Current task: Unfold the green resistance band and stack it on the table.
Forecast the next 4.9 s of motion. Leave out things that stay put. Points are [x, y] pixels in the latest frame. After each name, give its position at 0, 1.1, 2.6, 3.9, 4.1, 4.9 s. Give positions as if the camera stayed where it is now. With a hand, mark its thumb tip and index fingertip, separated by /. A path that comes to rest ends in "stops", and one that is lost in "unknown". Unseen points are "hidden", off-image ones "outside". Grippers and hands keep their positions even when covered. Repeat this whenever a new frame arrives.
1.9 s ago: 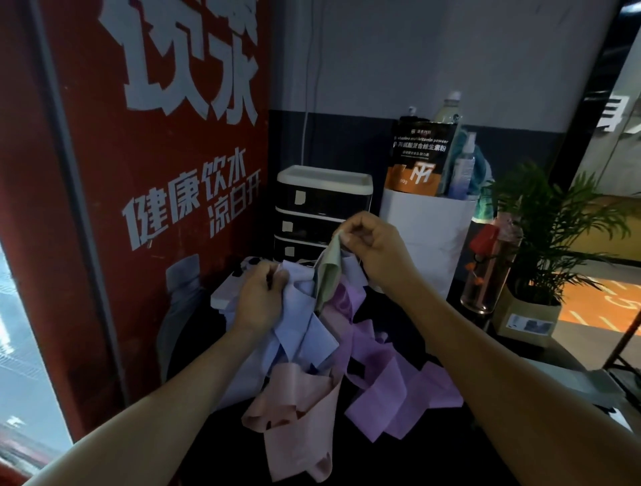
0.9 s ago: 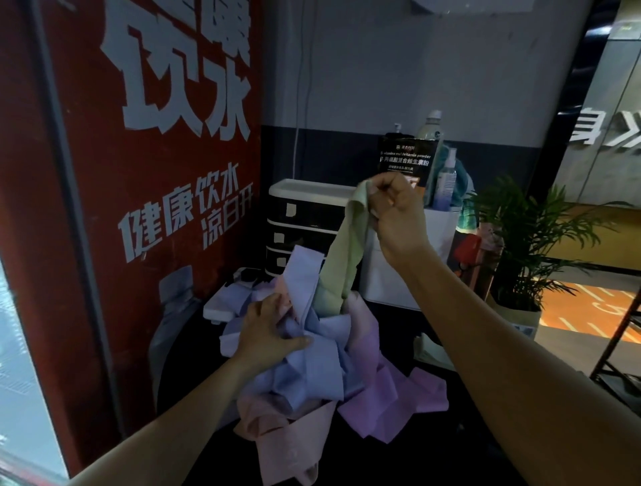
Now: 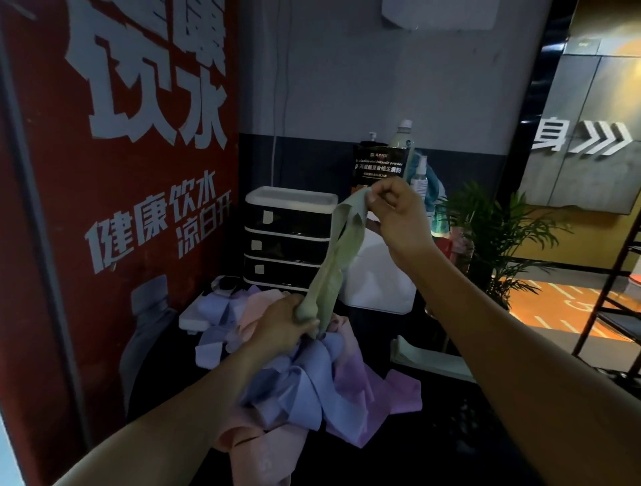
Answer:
green resistance band: [335, 261] [372, 301] [389, 328] [426, 324] [419, 313] [420, 364]
pile of lavender, pink and purple bands: [301, 381] [297, 368] stops
left hand: [318, 321]/[311, 313] [315, 272]/[322, 275] [382, 320]/[392, 311] [349, 317]/[341, 325] [333, 322]/[327, 326] [344, 320]/[343, 315]
right hand: [369, 196]/[368, 197] [411, 290]/[408, 290] [428, 235]/[432, 239] [515, 280]/[513, 290] [518, 284]/[519, 291] [486, 333]/[487, 312]

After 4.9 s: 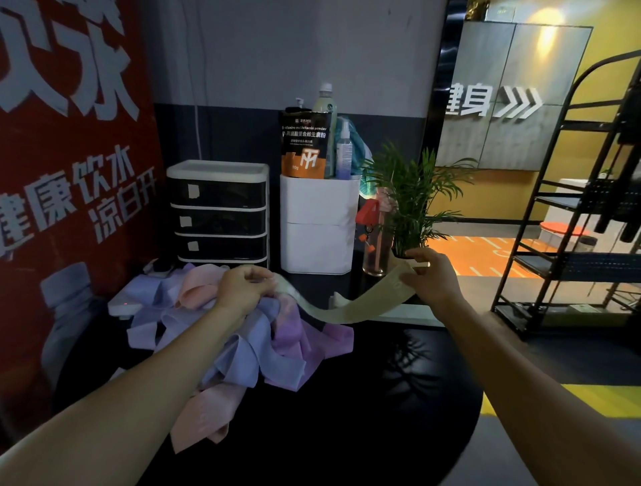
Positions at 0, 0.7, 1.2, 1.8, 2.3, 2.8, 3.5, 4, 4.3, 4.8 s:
green resistance band: [346, 311] [372, 304] [390, 238] [367, 281] [389, 306] [386, 315] stops
left hand: [275, 281]/[272, 277] [408, 257]/[407, 242] [397, 197]/[397, 190] [343, 246]/[339, 242] [337, 282]/[340, 281] [333, 293]/[335, 296] [330, 295]/[329, 297] [328, 299]/[332, 295] [331, 299]/[333, 296] [332, 293]/[327, 289]
right hand: [401, 276]/[402, 258] [408, 234]/[413, 223] [406, 286]/[409, 278] [428, 310]/[428, 316] [459, 296]/[455, 294] [455, 302]/[445, 303] [400, 311]/[396, 305] [402, 312]/[396, 312] [404, 312]/[400, 313] [395, 310]/[392, 304]

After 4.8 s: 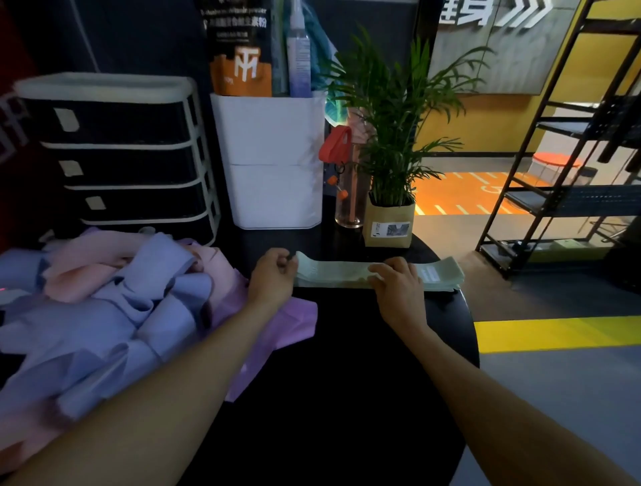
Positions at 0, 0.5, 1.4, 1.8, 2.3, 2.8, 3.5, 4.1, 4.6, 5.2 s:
green resistance band: [361, 273] [387, 383] stops
green resistance band: hidden hidden hidden hidden [120, 235] [142, 238] [105, 169] [172, 191] [205, 261] [215, 281]
green resistance band: hidden hidden hidden hidden hidden hidden [88, 233] [148, 286] [161, 322] [178, 336]
pile of lavender, pink and purple bands: [135, 321] [135, 321] [98, 350] [69, 358] stops
left hand: [293, 257]/[287, 252] [195, 239]/[198, 228] [58, 346]/[28, 312] [42, 346]/[16, 301] [61, 219]/[64, 215] [109, 236]/[106, 229] [94, 203]/[86, 185] [178, 231]/[167, 215] [126, 255]/[135, 262] [116, 258]/[128, 276]
right hand: [373, 276]/[370, 267] [228, 242]/[237, 229] [145, 294]/[158, 286] [118, 283]/[124, 278] [159, 202]/[150, 207] [154, 241]/[146, 240] [108, 112]/[103, 122] [186, 115]/[184, 116] [279, 225]/[282, 232] [299, 268]/[297, 257]

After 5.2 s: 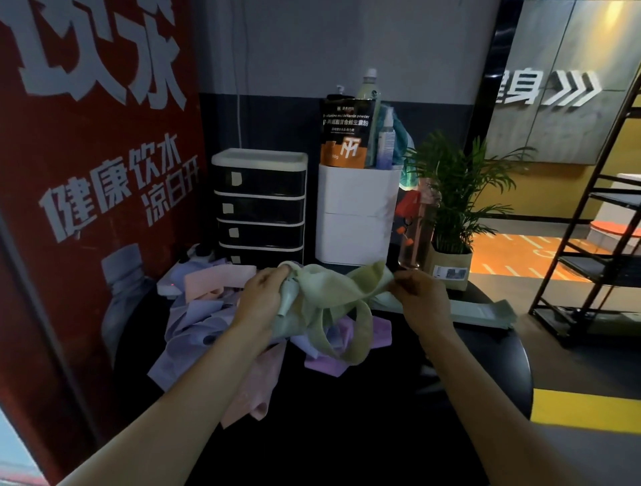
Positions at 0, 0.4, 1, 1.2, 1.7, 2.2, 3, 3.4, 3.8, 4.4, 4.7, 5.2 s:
green resistance band: [340, 286] [333, 302] [354, 283] [369, 314] [372, 298] [363, 278] [380, 306] [361, 291] [371, 282] [379, 299] [381, 279] [372, 291]
green resistance band: [311, 321] [326, 329] [309, 308] [319, 344] [377, 379] [339, 306] [359, 379] [336, 364] [330, 349] [357, 370] [360, 358] [342, 340]
left hand: [284, 264]/[292, 275] [328, 259]/[325, 277] [275, 242]/[288, 257] [311, 258]/[308, 282] [370, 309]/[358, 307] [292, 244]/[292, 259] [371, 316]/[362, 300] [348, 280]/[327, 292] [323, 263]/[305, 291] [381, 328]/[361, 304] [309, 275]/[317, 278] [284, 260]/[296, 262]
right hand: [390, 286]/[389, 278] [337, 300]/[340, 279] [411, 281]/[407, 280] [400, 269]/[396, 269] [384, 255]/[383, 261] [421, 274]/[419, 277] [397, 263]/[390, 262] [394, 303]/[378, 292] [414, 263]/[411, 285] [398, 257]/[388, 271] [449, 259]/[440, 263] [456, 285]/[446, 287]

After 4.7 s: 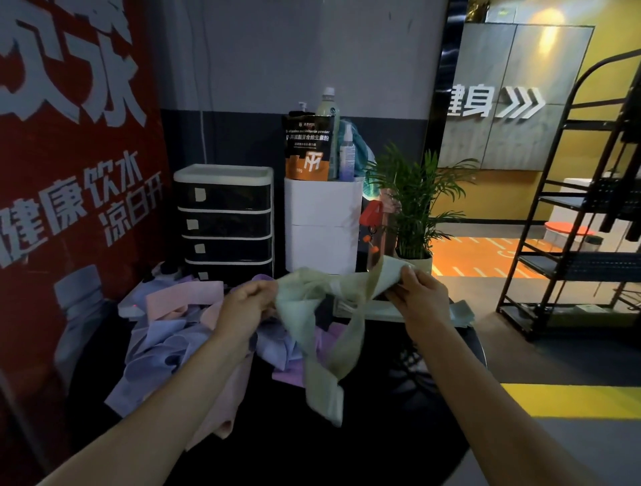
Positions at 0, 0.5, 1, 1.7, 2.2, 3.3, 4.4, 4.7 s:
green resistance band: [340, 288] [335, 300] [287, 308] [322, 310] [333, 314] [371, 292] [357, 279] [350, 312]
green resistance band: [320, 366] [304, 350] [308, 364] [321, 371] [299, 361] [296, 392] stops
left hand: [273, 288]/[280, 290] [248, 274]/[259, 275] [278, 285]/[281, 277] [319, 310]/[322, 281] [293, 292]/[285, 301] [365, 270]/[348, 241] [307, 243]/[308, 252] [338, 246]/[331, 254]
right hand: [404, 266]/[395, 269] [414, 290]/[405, 291] [290, 348]/[301, 306] [326, 283]/[329, 296] [321, 280]/[320, 299] [370, 220]/[374, 247] [399, 272]/[402, 286] [399, 243]/[401, 240]

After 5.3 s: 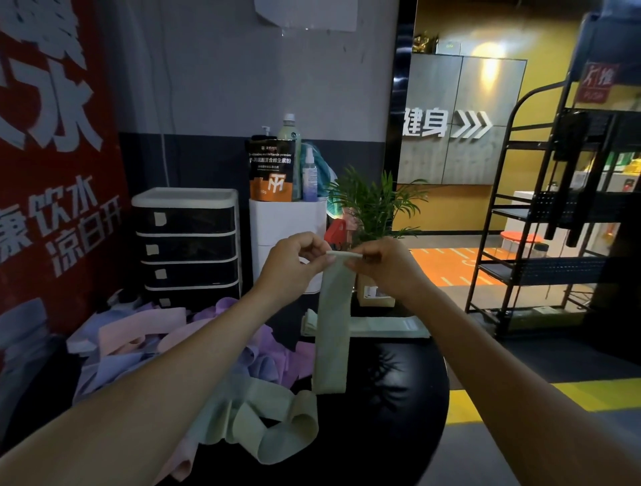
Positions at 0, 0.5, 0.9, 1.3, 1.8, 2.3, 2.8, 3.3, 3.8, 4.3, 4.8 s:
green resistance band: [334, 323] [335, 306] [344, 294] [370, 296] [364, 314] [367, 318] [365, 324] [361, 323] [359, 323] [358, 323] [367, 326]
left hand: [335, 255]/[334, 254] [353, 245]/[364, 260] [371, 251]/[373, 263] [353, 317]/[343, 308] [307, 312]/[304, 312] [312, 303]/[305, 298] [309, 310]/[305, 308] [300, 312]/[305, 308] [298, 318]/[303, 314] [300, 314]/[304, 311] [284, 353]/[291, 347]
right hand: [345, 262]/[341, 264] [358, 244]/[350, 240] [383, 255]/[385, 257] [420, 268]/[423, 270] [429, 300]/[435, 303] [426, 302]/[425, 301] [430, 310]/[428, 307] [369, 327]/[369, 318] [369, 327]/[366, 325] [369, 327]/[366, 324] [332, 356]/[331, 346]

